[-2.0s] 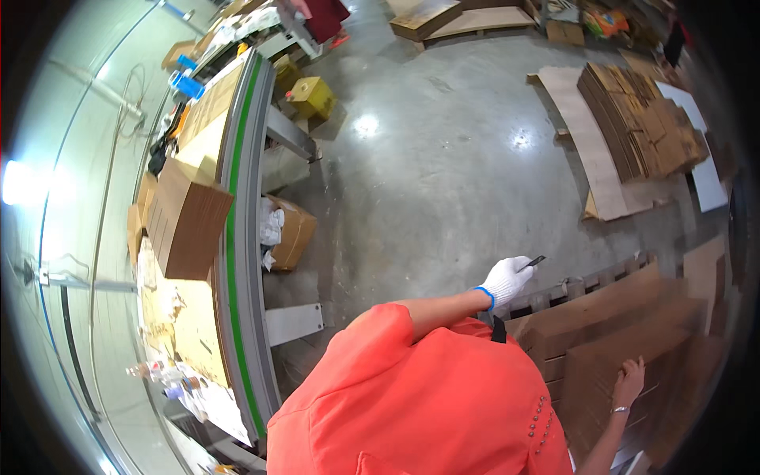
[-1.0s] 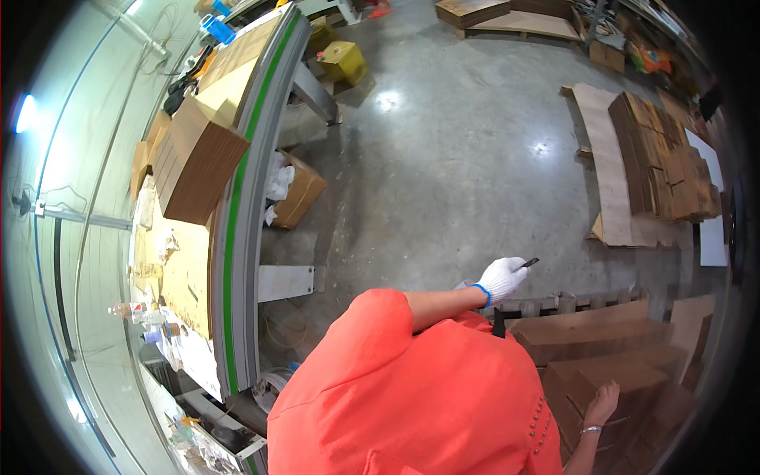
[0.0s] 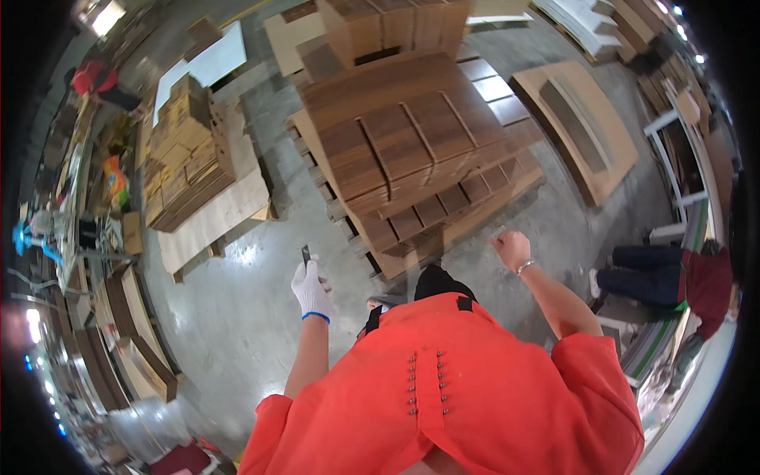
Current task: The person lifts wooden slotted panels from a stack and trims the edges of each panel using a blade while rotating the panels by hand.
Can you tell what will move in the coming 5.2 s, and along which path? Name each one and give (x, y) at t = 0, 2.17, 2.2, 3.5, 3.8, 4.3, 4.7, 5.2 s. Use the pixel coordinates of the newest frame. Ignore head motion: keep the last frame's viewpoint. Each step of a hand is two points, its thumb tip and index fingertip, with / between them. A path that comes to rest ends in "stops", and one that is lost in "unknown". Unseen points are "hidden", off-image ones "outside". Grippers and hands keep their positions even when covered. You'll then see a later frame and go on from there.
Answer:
small metal blade: (306, 255) hidden hidden hidden hidden hidden hidden (305, 280)
stack of brown slotted wooden panels: (401, 137) (394, 166) (394, 167) (368, 186) (369, 182) (357, 175) (356, 171) (385, 162)
left hand: (312, 260)/(317, 264) (269, 194)/(278, 193) (268, 195)/(278, 195) (286, 178)/(294, 179) (288, 154)/(294, 156) (277, 163)/(284, 167) (273, 211)/(279, 214) (315, 283)/(318, 286)
right hand: (492, 243)/(500, 246) (472, 226)/(464, 228) (472, 225)/(464, 227) (421, 253)/(406, 244) (403, 258)/(387, 247) (450, 221)/(436, 213) (473, 196)/(462, 195) (472, 199)/(466, 201)

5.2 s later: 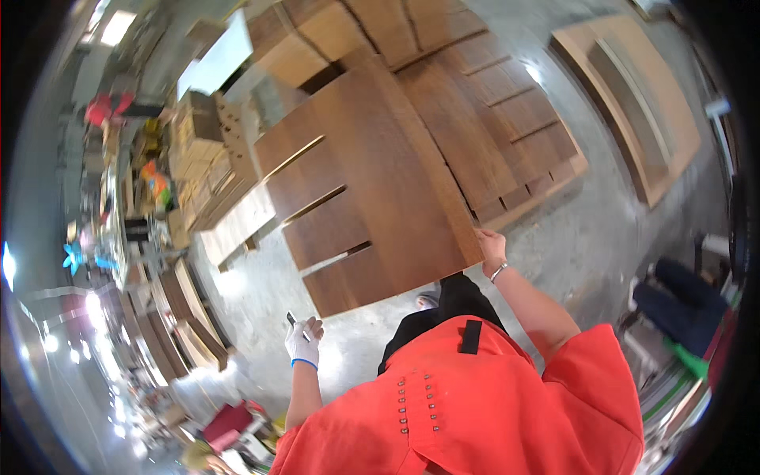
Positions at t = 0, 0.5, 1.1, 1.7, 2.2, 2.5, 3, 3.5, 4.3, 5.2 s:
small metal blade: (292, 321) (344, 353) (380, 388) (370, 300) (345, 279) (345, 276) (363, 283) (363, 284) (323, 304) (320, 289)
left hand: (301, 323)/(305, 325) (351, 354)/(356, 353) (390, 387)/(395, 384) (377, 303)/(381, 292) (352, 286)/(359, 280) (354, 283)/(363, 277) (371, 286)/(379, 279) (371, 287)/(379, 281) (332, 308)/(338, 301) (328, 295)/(338, 289)
right hand: (476, 230)/(469, 231) (497, 199)/(488, 203) (485, 203)/(484, 194) (309, 275)/(313, 263) (312, 268)/(322, 260) (313, 270)/(321, 264) (347, 281)/(339, 277) (338, 295)/(334, 287) (302, 243)/(293, 235) (444, 120)/(454, 126)

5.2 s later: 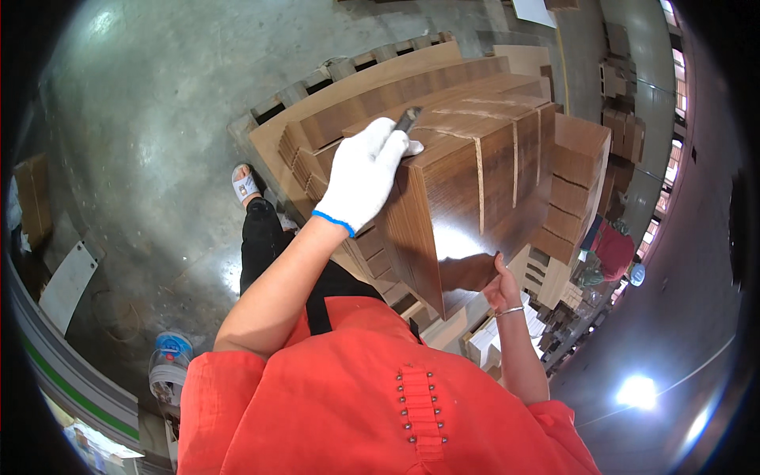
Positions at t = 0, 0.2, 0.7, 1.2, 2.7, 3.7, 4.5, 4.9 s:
small metal blade: (406, 120) (395, 118) (405, 126) (409, 128) (333, 143) (336, 144) (378, 138) (352, 139)
left hand: (403, 139)/(400, 150) (391, 134)/(396, 146) (396, 141)/(397, 150) (397, 146)/(410, 146) (335, 160)/(345, 168) (339, 160)/(347, 170) (378, 150)/(375, 158) (354, 149)/(353, 159)
right hand: (497, 254)/(485, 254) (499, 255)/(488, 254) (499, 256)/(486, 255) (498, 259)/(487, 257) (427, 186)/(442, 144) (419, 169)/(416, 151) (451, 132)/(440, 135) (452, 131)/(440, 136)

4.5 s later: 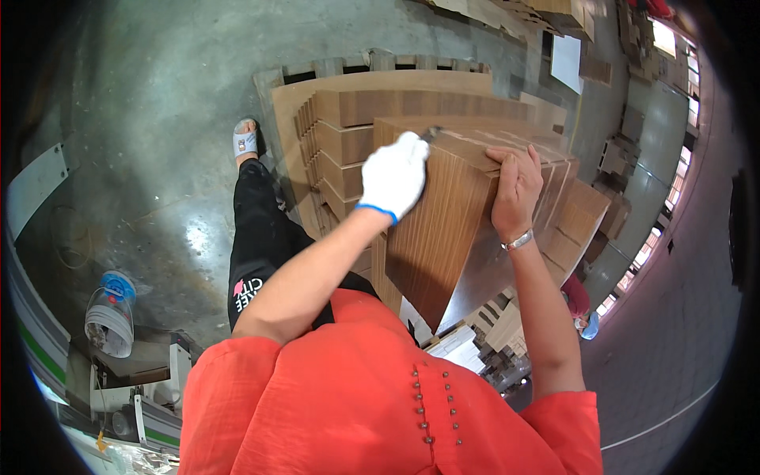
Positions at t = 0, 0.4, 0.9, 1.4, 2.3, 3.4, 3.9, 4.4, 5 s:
small metal blade: (430, 135) (397, 128) (361, 119) (370, 122) (463, 117) (446, 112) (456, 115) (422, 85) (415, 108)
left hand: (428, 146)/(418, 154) (397, 137)/(388, 147) (360, 131)/(360, 147) (367, 134)/(363, 148) (456, 121)/(444, 119) (442, 121)/(429, 118) (451, 124)/(439, 124) (422, 101)/(420, 105) (412, 114)/(403, 116)
right hand: (507, 155)/(491, 154) (509, 154)/(493, 154) (415, 152)/(419, 150) (410, 153)/(412, 149) unknown

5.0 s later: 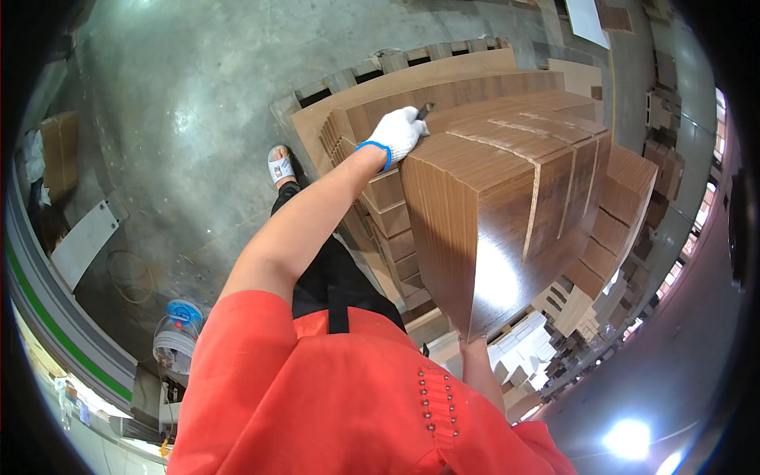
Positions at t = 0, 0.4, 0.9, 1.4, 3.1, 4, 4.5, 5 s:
small metal blade: (424, 112) (493, 91) (510, 124) (429, 88) (467, 156) (451, 137) (400, 120) (478, 168)
left hand: (421, 119)/(415, 122) (482, 107)/(481, 115) (500, 130)/(487, 130) (429, 106)/(431, 119) (460, 177)/(473, 172) (445, 155)/(452, 164) (404, 138)/(411, 153) (460, 183)/(451, 188)

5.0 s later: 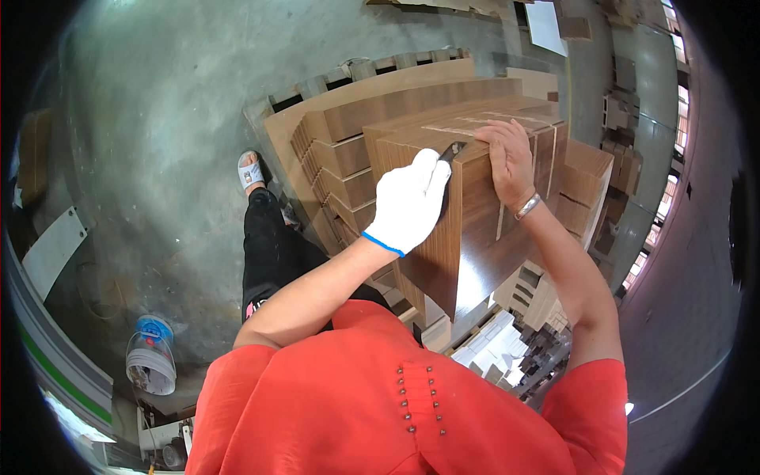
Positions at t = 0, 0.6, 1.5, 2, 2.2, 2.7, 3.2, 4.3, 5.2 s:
small metal blade: (451, 152) (441, 154) (447, 138) (385, 131) (434, 132) (498, 160) (407, 125) (396, 127) (384, 125)
left hand: (436, 165)/(428, 172) (424, 158)/(415, 165) (422, 154)/(415, 158) (391, 146)/(390, 133) (419, 148)/(420, 130) (457, 168)/(458, 145) (418, 146)/(419, 132) (395, 139)/(393, 126) (387, 141)/(385, 127)
right hand: (490, 140)/(480, 138) (495, 141)/(480, 140) (499, 137)/(483, 137) (500, 134)/(484, 136) (499, 134)/(482, 137) (504, 139)/(487, 139) (503, 130)/(485, 132) stops

